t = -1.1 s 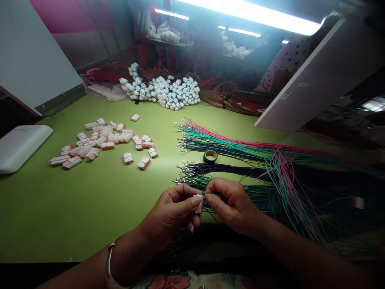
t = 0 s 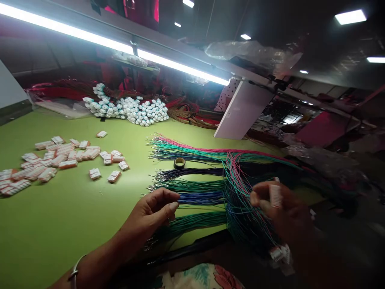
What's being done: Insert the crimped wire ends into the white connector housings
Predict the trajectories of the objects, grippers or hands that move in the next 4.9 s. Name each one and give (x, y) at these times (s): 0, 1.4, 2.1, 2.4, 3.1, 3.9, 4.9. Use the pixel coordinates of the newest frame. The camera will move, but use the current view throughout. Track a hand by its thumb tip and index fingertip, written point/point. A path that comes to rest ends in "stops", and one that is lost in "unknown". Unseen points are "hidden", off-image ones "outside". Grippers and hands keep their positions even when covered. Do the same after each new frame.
white connector with attached colored wires: (275, 195) (283, 231) stops
white and orange connector housing: (114, 176) (114, 176) (114, 176) (111, 177) (162, 217) (164, 221) (166, 222)
green crimped wire: hidden (217, 207) (176, 216) (172, 224) (177, 219) (174, 224) (174, 230)
left hand: (179, 201)/(179, 198) (169, 191)/(168, 188) (97, 182)/(96, 176) (118, 179)/(118, 178) (162, 214)/(167, 206) (165, 218)/(170, 209) (167, 218)/(171, 210)
right hand: (258, 199)/(255, 194) (222, 207)/(223, 211) (180, 219)/(179, 225) (175, 225)/(174, 232) (178, 218)/(180, 225) (178, 226)/(181, 237) (176, 228)/(181, 239)

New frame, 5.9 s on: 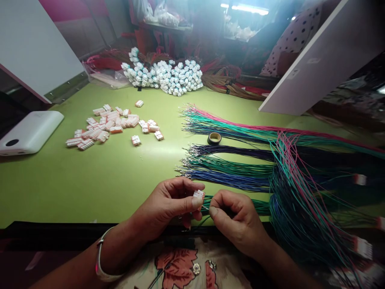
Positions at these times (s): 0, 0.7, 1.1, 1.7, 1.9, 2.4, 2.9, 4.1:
green crimped wire: (209, 209) (208, 207) (208, 207) (207, 203) (206, 202) (206, 217) stops
left hand: (206, 199)/(204, 192) (207, 200)/(204, 193) (209, 200)/(206, 194) (207, 199)/(201, 195) (205, 196)/(201, 193) (203, 198)/(198, 193) (206, 204)/(201, 200) (206, 204)/(202, 200)
right hand: (213, 210)/(216, 220) (212, 209)/(215, 219) (209, 206)/(213, 219) (208, 207)/(209, 217) (210, 205)/(210, 215) (222, 183)/(220, 183) (220, 179)/(220, 185) (222, 185)/(220, 189)

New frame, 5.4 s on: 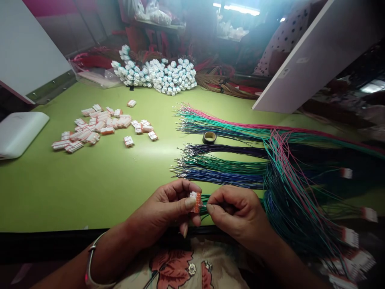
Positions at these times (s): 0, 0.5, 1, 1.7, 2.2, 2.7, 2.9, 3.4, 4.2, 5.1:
white and orange connector housing: (196, 201) (195, 205) (195, 205) (192, 202) (192, 200) (189, 195) (189, 196) (190, 196) (196, 194) (202, 191)
green crimped wire: hidden hidden hidden hidden hidden (200, 221) (200, 222) (200, 220) (205, 216) (210, 213)
green crimped wire: hidden hidden hidden hidden hidden hidden (215, 163) (214, 168) (209, 195) (212, 196)
left hand: (199, 199)/(200, 194) (201, 205)/(197, 199) (201, 206)/(196, 200) (198, 202)/(195, 198) (198, 200)/(195, 196) (195, 193)/(193, 189) (196, 195)/(193, 191) (195, 194)/(194, 190) (200, 192)/(199, 189) (209, 191)/(205, 188)
right hand: (212, 207)/(211, 216) (210, 212)/(212, 222) (208, 207)/(209, 218) (204, 209)/(207, 220) (203, 208)/(206, 220) (226, 166)/(226, 171) (219, 165)/(222, 172) (218, 169)/(216, 173) (215, 199)/(217, 207) (220, 197)/(222, 206)

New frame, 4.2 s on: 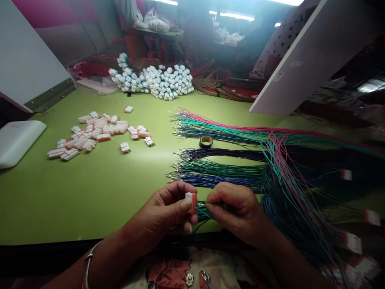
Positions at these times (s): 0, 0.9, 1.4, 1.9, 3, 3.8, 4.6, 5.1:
white and orange connector housing: (191, 201) (196, 199) (202, 197) (203, 198) (203, 201) (203, 201) (200, 189) (192, 179)
green crimped wire: (200, 225) (205, 222) (210, 220) hidden hidden hidden (205, 225) (203, 224)
green crimped wire: (204, 202) (207, 203) (211, 204) (210, 205) (210, 204) (210, 205) (216, 203) (215, 197)
left hand: (194, 200)/(194, 196) (204, 198)/(200, 195) (208, 196)/(205, 193) (210, 198)/(207, 195) (210, 199)/(207, 197) (210, 200)/(206, 197) (206, 188)/(204, 183) (198, 177)/(195, 174)
right hand: (210, 207)/(213, 215) (215, 204)/(217, 214) (219, 207)/(219, 216) (217, 207)/(216, 216) (216, 207)/(218, 217) (217, 208)/(219, 218) (230, 202)/(222, 194) (224, 154)/(224, 158)

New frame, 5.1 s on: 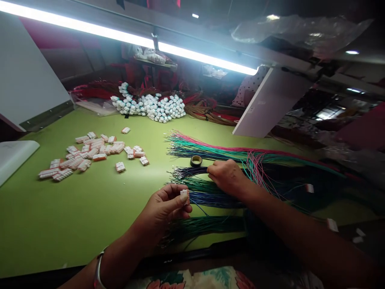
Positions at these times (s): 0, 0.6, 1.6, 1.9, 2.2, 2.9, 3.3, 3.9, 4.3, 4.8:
dark purple crimped wire: (208, 171) (198, 177) (202, 164) (203, 164) (203, 165) (198, 197) (197, 200) (196, 200) stops
left hand: (190, 195)/(187, 191) (190, 195)/(187, 193) (190, 196)/(188, 195) (189, 197)/(188, 196) (190, 197)/(188, 196) (191, 200)/(192, 195) stops
right hand: (212, 173)/(213, 176) (201, 180)/(204, 183) (204, 165)/(206, 168) (206, 166)/(205, 166) (206, 165)/(207, 170) (202, 198)/(203, 203) (201, 202)/(202, 207) (199, 198)/(207, 207) (197, 200)/(205, 209) (197, 202)/(201, 209)

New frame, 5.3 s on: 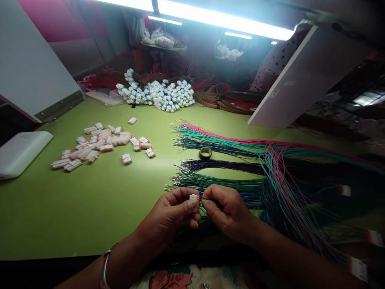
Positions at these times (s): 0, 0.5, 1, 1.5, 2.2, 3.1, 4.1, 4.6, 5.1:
white and orange connector housing: (194, 202) (192, 197) (195, 173) (190, 176) (191, 178) (195, 181) (195, 182) (196, 183) (197, 185)
green crimped wire: hidden hidden (198, 251) (199, 242) (199, 244) (198, 240) (199, 239) hidden hidden
dark purple crimped wire: (202, 201) (202, 196) (213, 180) (208, 183) hidden hidden hidden hidden hidden
blue-green crimped wire: hidden hidden (228, 148) (225, 150) (202, 166) (206, 176) (206, 179) (204, 180) (204, 181)
left hand: (200, 200)/(200, 197) (199, 195)/(198, 192) (202, 171)/(198, 168) (197, 174)/(194, 172) (196, 176)/(196, 173) (198, 180)/(200, 179) (199, 181)/(200, 179) stops
right hand: (205, 203)/(207, 211) (206, 196)/(208, 203) (231, 149)/(229, 152) (229, 150)/(230, 153) (207, 166)/(207, 169) (211, 178)/(211, 183) (211, 179)/(211, 186) (209, 182)/(210, 190) (208, 184)/(211, 190)

